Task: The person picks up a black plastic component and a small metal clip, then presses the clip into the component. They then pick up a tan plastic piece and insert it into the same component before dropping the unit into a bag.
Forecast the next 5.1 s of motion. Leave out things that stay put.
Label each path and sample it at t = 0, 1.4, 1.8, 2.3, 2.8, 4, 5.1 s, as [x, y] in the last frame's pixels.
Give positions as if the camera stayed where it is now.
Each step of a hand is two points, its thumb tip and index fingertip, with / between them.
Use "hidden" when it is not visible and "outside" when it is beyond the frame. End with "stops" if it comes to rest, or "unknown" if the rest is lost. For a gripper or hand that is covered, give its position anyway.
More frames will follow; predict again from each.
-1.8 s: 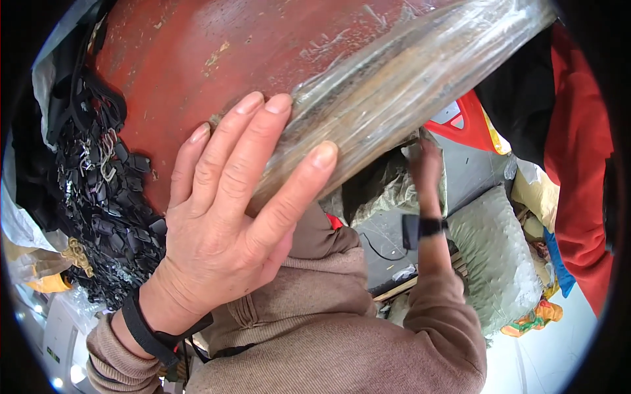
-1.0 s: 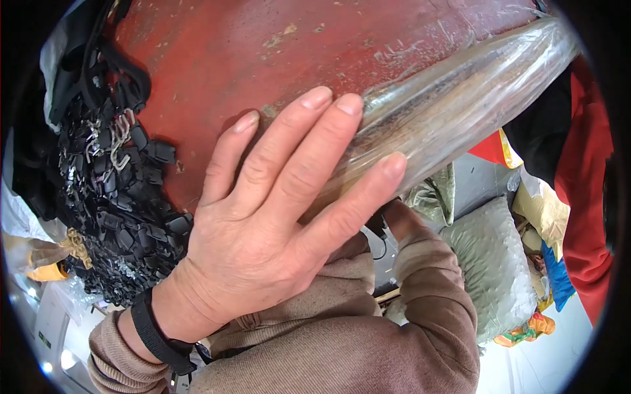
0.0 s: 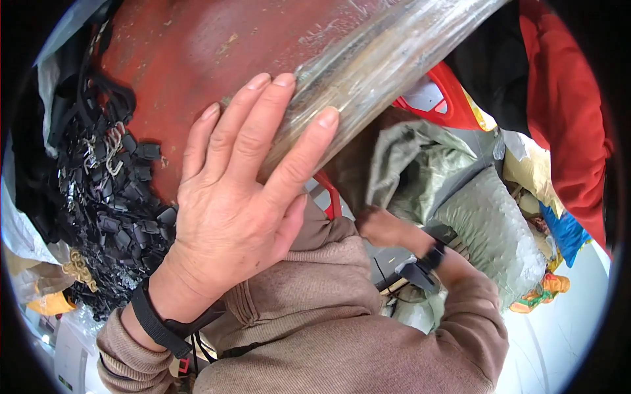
green woven sack: [414, 172] [395, 164] [393, 159] [396, 166] [369, 165] [380, 181] [380, 181]
left hand: [275, 198]/[323, 113] [264, 190]/[307, 109] [263, 191]/[308, 111] [272, 197]/[312, 116] [278, 190]/[294, 118] [97, 283]/[82, 278] [86, 288]/[80, 275]
right hand: [368, 232]/[361, 230] [403, 211]/[407, 208] [386, 152]/[387, 147] [389, 144]/[388, 140] [389, 188]/[394, 186] [189, 291]/[164, 260] [126, 169]/[114, 163]

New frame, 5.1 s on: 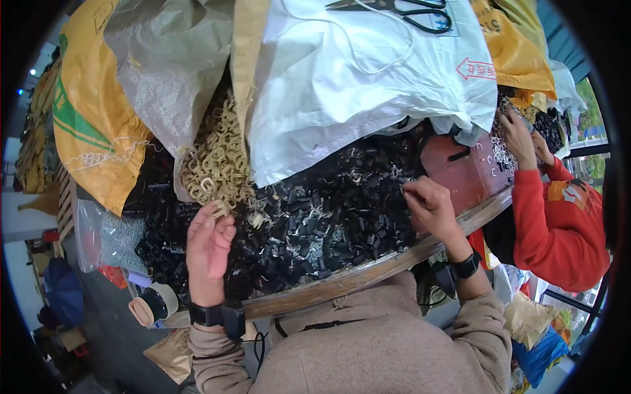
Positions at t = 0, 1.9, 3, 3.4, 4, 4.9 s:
left hand: [216, 219]/[218, 204] [306, 252]/[308, 243] [319, 244]/[316, 241] [334, 251]/[333, 245] [195, 224]/[185, 212] [192, 219]/[185, 219]
right hand: [409, 197]/[407, 190] [320, 241]/[322, 236] [322, 239]/[327, 238] [347, 246]/[348, 250] [347, 245]/[352, 244] [354, 247]/[357, 245]

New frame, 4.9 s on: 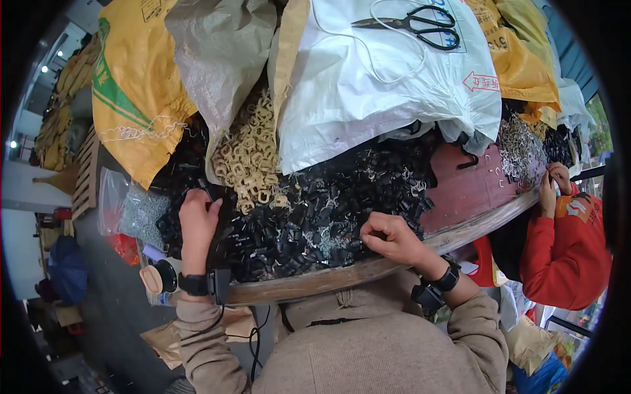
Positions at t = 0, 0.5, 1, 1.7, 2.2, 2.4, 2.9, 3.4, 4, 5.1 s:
black plastic component: hidden [303, 235] [350, 239] [356, 247] [339, 256] [347, 247] [326, 246] [320, 235] [314, 239] [344, 263]
left hand: [216, 201]/[210, 200] [320, 245]/[322, 236] [342, 244]/[352, 235] [354, 257]/[364, 250] [331, 264]/[343, 255] [342, 256]/[352, 250] [318, 251]/[329, 245] [313, 241]/[325, 233] [302, 242]/[317, 235] [336, 258]/[349, 254]
right hand: [365, 238]/[368, 237] [360, 240]/[362, 239] [360, 256]/[360, 249] [361, 265]/[362, 259] [366, 264]/[355, 248] [367, 259]/[356, 245] [370, 234]/[364, 221] [373, 233]/[368, 225] [435, 185]/[436, 177] [362, 285]/[344, 269]

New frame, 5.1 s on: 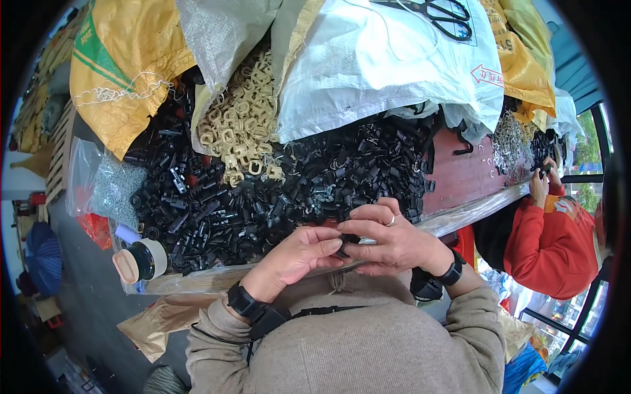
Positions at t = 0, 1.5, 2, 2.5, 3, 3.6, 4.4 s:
black plastic component: [346, 243] [335, 198] [344, 195] [341, 192] [341, 184] [360, 184] [350, 182]
left hand: [337, 238]/[349, 234] [320, 191]/[336, 192] [330, 190]/[346, 192] [326, 191]/[343, 193] [332, 181]/[346, 180] [350, 182]/[360, 179] [337, 179]/[355, 186]
right hand: [364, 267]/[348, 250] [411, 172]/[416, 165] [403, 173]/[410, 170] [410, 167]/[416, 170] [401, 170]/[403, 173] [370, 194]/[368, 194] [366, 199]/[369, 194]

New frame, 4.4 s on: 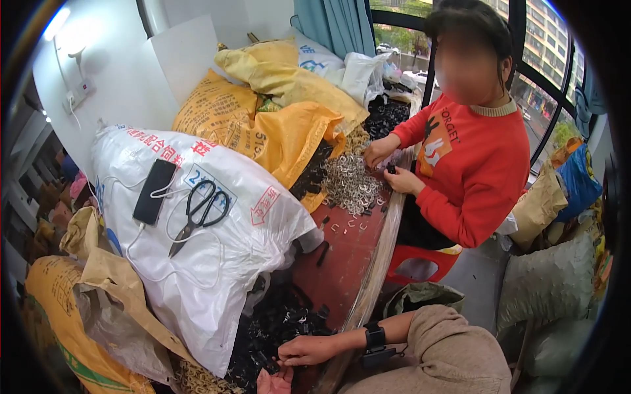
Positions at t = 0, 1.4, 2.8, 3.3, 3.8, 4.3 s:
black plastic component: [271, 364] [289, 379] outside outside [295, 387] outside
small metal clip: hidden [291, 383] outside outside hidden hidden
tan plastic ring piece: hidden hidden hidden outside [295, 388] [310, 388]
left hand: [262, 371]/[277, 363] [284, 387]/[285, 378] outside outside [284, 392]/[294, 383] [300, 388]/[316, 383]
right hand: [286, 366]/[288, 360] [292, 379]/[294, 375] [259, 393]/[256, 387] outside/[252, 390] [304, 387]/[278, 380] [318, 389]/outside

